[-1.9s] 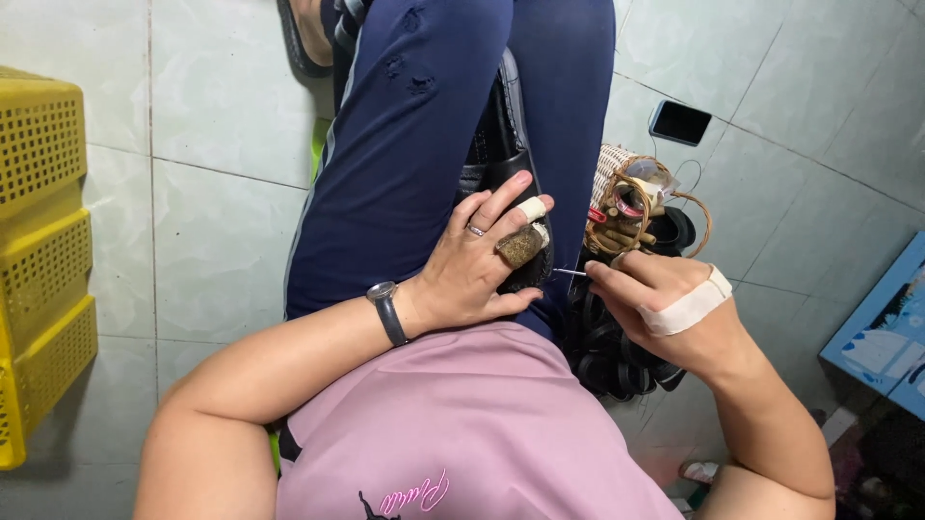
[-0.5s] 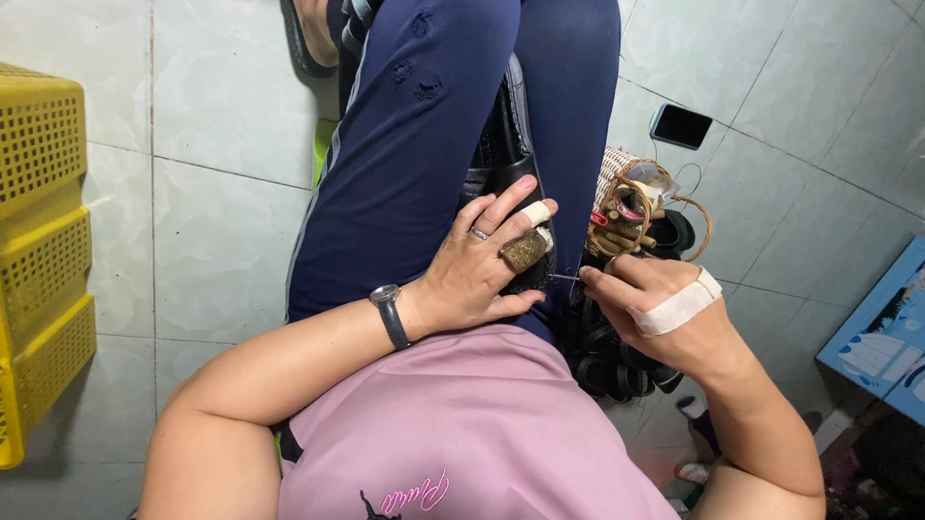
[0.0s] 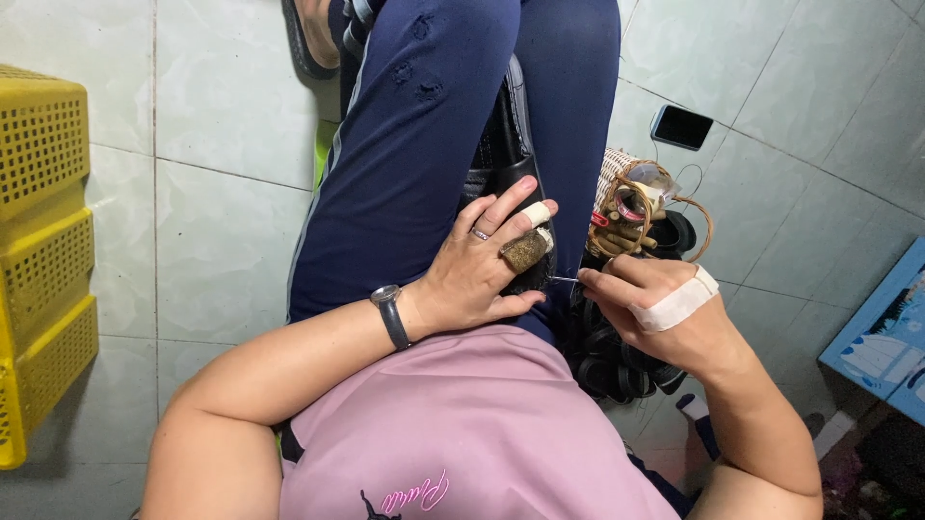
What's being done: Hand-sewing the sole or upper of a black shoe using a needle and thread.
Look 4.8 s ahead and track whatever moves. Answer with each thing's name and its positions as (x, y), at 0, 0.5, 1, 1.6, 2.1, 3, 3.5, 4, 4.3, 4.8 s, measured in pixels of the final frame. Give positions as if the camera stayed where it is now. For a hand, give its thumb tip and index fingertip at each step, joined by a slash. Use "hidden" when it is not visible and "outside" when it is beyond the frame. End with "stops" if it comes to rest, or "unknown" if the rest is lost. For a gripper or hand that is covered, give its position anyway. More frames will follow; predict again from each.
black slide sandal: (510, 173) (511, 173) (511, 173) (509, 173) (518, 172) (532, 177) stops
wooden-handled sewing awl: (582, 280) (584, 279) (581, 278) (557, 285) (558, 288) (579, 294) (576, 290) (572, 289) (564, 287) (569, 295)
left hand: (544, 298)/(547, 244) (544, 298)/(547, 245) (545, 299)/(547, 246) (547, 308)/(544, 245) (564, 323)/(544, 251) (557, 309)/(547, 256) (556, 307)/(546, 253) (555, 308)/(547, 253) (557, 311)/(550, 252) (559, 319)/(553, 251)
right hand: (596, 285)/(592, 280) (599, 283)/(591, 278) (593, 286)/(589, 282) (562, 292)/(556, 282) (565, 291)/(560, 279) (605, 308)/(579, 281) (609, 312)/(577, 277) (594, 304)/(574, 281) (568, 296)/(566, 291) (581, 303)/(575, 294)

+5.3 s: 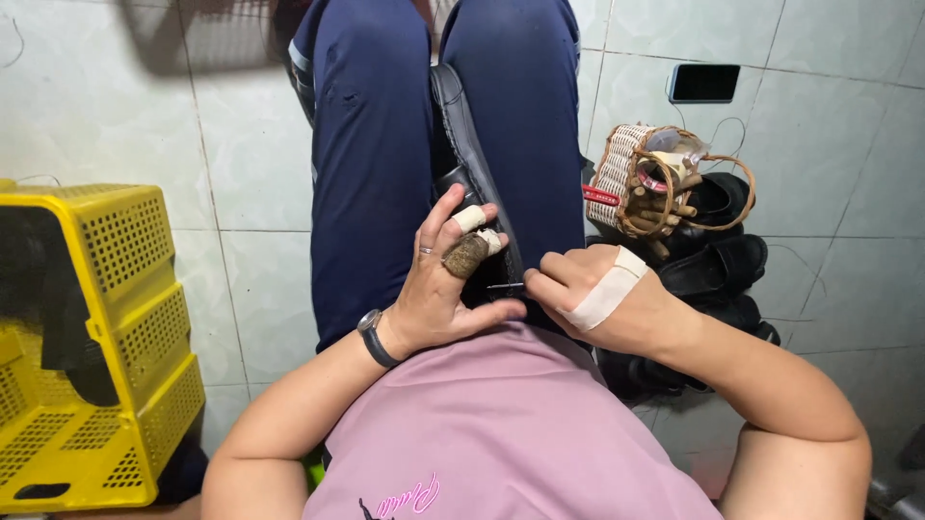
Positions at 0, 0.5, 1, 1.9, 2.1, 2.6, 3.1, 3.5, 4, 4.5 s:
wooden-handled sewing awl: (528, 285) (553, 303) (539, 295) (533, 295) (512, 298) (517, 300) (520, 299) (555, 305) (538, 303) (533, 311)
left hand: (523, 307)/(508, 238) (508, 303)/(503, 238) (509, 305)/(501, 239) (508, 309)/(502, 241) (504, 321)/(491, 242) (507, 313)/(497, 239) (517, 313)/(506, 237) stops
right hand: (543, 286)/(537, 282) (562, 311)/(555, 300) (541, 301)/(532, 296) (535, 303)/(525, 296) (517, 309)/(507, 296) (521, 312)/(514, 296) (526, 311)/(518, 293) (555, 314)/(548, 298) (537, 308)/(532, 297) (535, 319)/(532, 309)

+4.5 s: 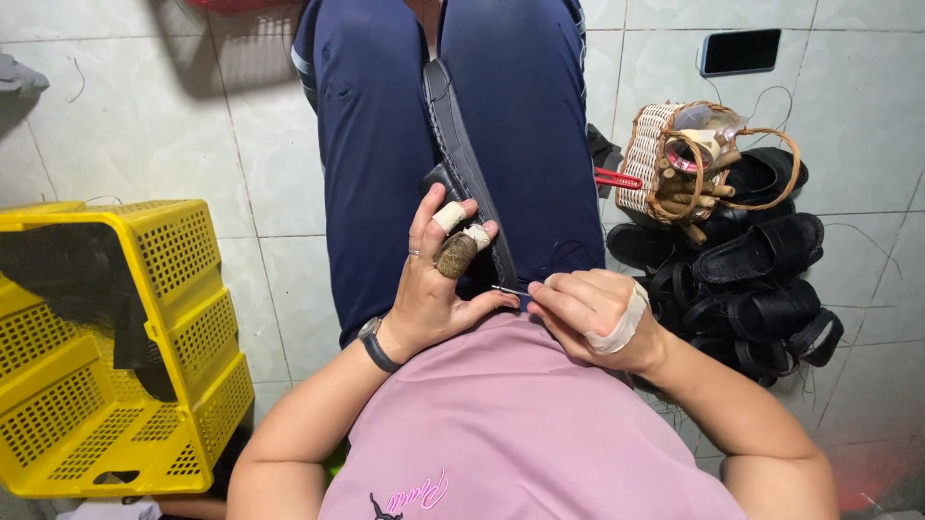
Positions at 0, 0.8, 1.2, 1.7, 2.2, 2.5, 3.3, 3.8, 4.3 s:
black slide sandal: (464, 178) (455, 179) (445, 184) (419, 190) (416, 193) (406, 203) (426, 179) stops
wooden-handled sewing awl: (530, 296) (573, 295) (528, 280) (445, 272) (438, 273) (452, 271) (521, 289) (500, 290) (504, 288)
black thread: hidden (524, 285) (490, 272) hidden hidden hidden (525, 245) stops
left hand: (520, 303)/(496, 224) (502, 295)/(488, 262) (463, 289)/(455, 282) (358, 295)/(363, 299) (357, 295)/(363, 298) (408, 337)/(374, 265) (486, 315)/(457, 236) (472, 304)/(455, 293) (472, 303)/(453, 291)
right hand: (533, 304)/(530, 294) (552, 300)/(547, 274) (507, 284)/(503, 277) (419, 286)/(416, 285) (408, 285)/(407, 285) (422, 280)/(423, 282) (525, 300)/(505, 272) (505, 300)/(484, 278) (514, 297)/(483, 278)

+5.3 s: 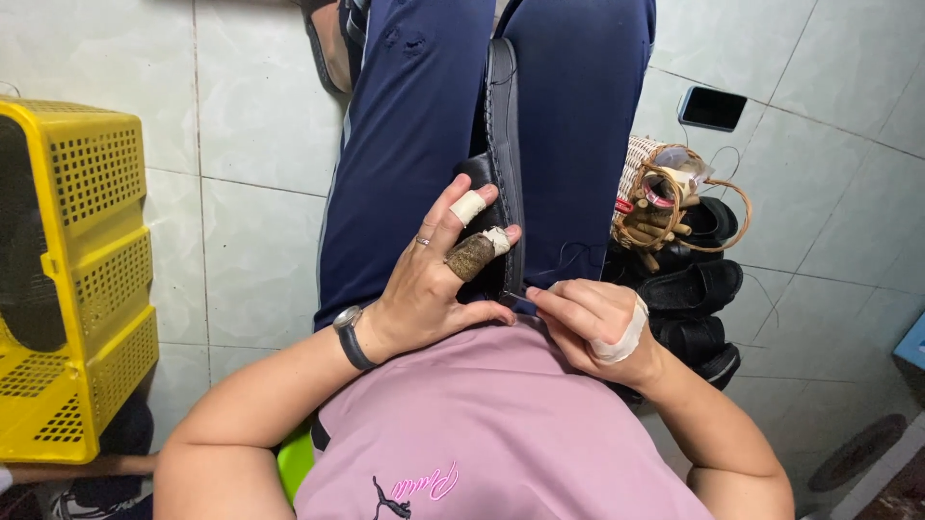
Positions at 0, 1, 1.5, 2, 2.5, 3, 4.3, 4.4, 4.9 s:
wooden-handled sewing awl: (536, 303) (530, 287) (530, 299) (546, 298) (570, 306) (556, 297) (571, 302) (573, 301) (558, 297)
left hand: (518, 322)/(520, 231) (531, 311)/(533, 230) (530, 307)/(538, 232) (535, 325)/(535, 231) (539, 317)/(536, 230) (538, 311)/(535, 230) (539, 317)/(535, 231) (538, 313)/(535, 230) (529, 312)/(529, 232)
right hand: (544, 313)/(529, 298) (534, 294)/(529, 270) (530, 307)/(529, 295) (545, 307)/(546, 291) (575, 311)/(573, 298) (555, 302)/(552, 294) (569, 303)/(562, 299) (573, 301)/(566, 295) (557, 299)/(554, 296)

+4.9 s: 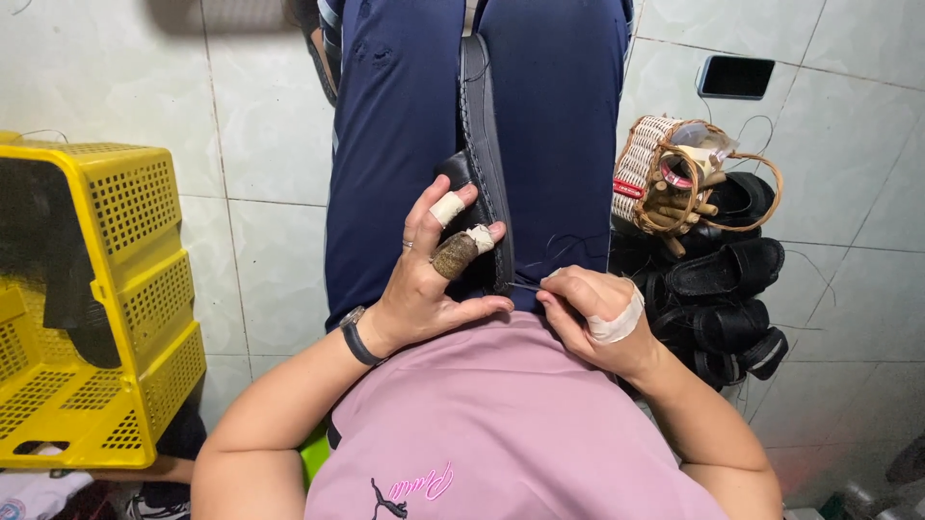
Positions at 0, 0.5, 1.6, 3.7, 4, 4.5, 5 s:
wooden-handled sewing awl: (545, 290) (542, 291) (533, 313) hidden (619, 280) (551, 285) (540, 286)
black thread: (559, 247) (559, 245) hidden hidden (560, 279) (553, 243) (548, 240)
left hand: (515, 307)/(504, 227) (513, 309)/(503, 228) (512, 306)/(504, 229) (529, 291)/(517, 218) stops
right hand: (543, 292)/(541, 289) (540, 295)/(538, 290) (529, 318)/(526, 310) unknown

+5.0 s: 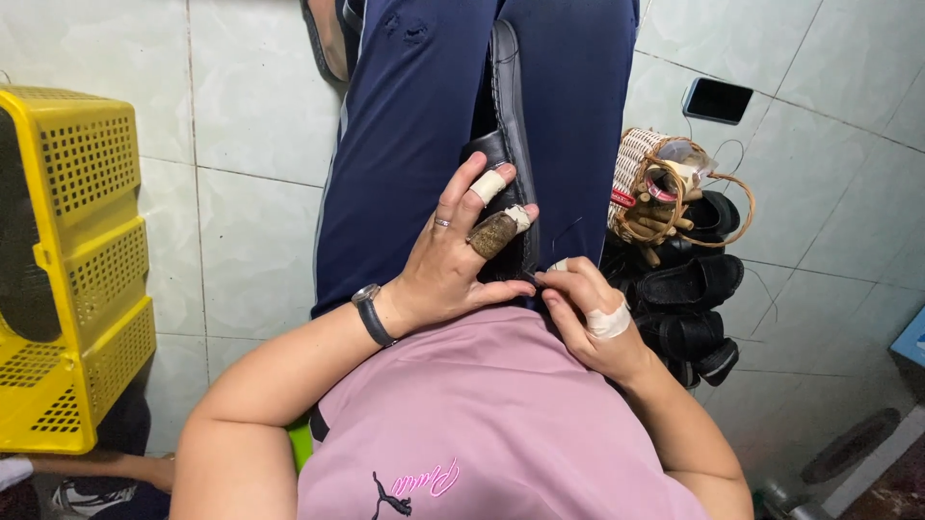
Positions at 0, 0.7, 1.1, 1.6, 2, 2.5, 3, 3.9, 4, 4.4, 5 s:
black slide sandal: (506, 153) (508, 155) (511, 151) (516, 144) (514, 137) (509, 130) (505, 125) (513, 130) stops
wooden-handled sewing awl: (552, 289) (616, 315) (588, 283) (587, 285) (657, 226) (644, 281) (625, 272) (586, 264) stops
black thread: (564, 243) (565, 285) (544, 263) (545, 267) (564, 267) (584, 267) (584, 244) (590, 240) stops
left hand: (539, 291)/(536, 210) (529, 245)/(539, 204) (522, 238)/(541, 205) (528, 251)/(537, 213) (535, 267)/(565, 209) (535, 259)/(568, 206) (542, 248)/(570, 200) (556, 256)/(577, 207) stops
right hand: (551, 294)/(538, 273) (591, 309)/(599, 274) (559, 263)/(558, 249) (557, 283)/(557, 282) (626, 218)/(631, 204) (605, 281)/(608, 262) (611, 286)/(618, 242) (584, 272)/(576, 267) (583, 270)/(575, 267) (586, 268)/(575, 269) (592, 270)/(581, 270)

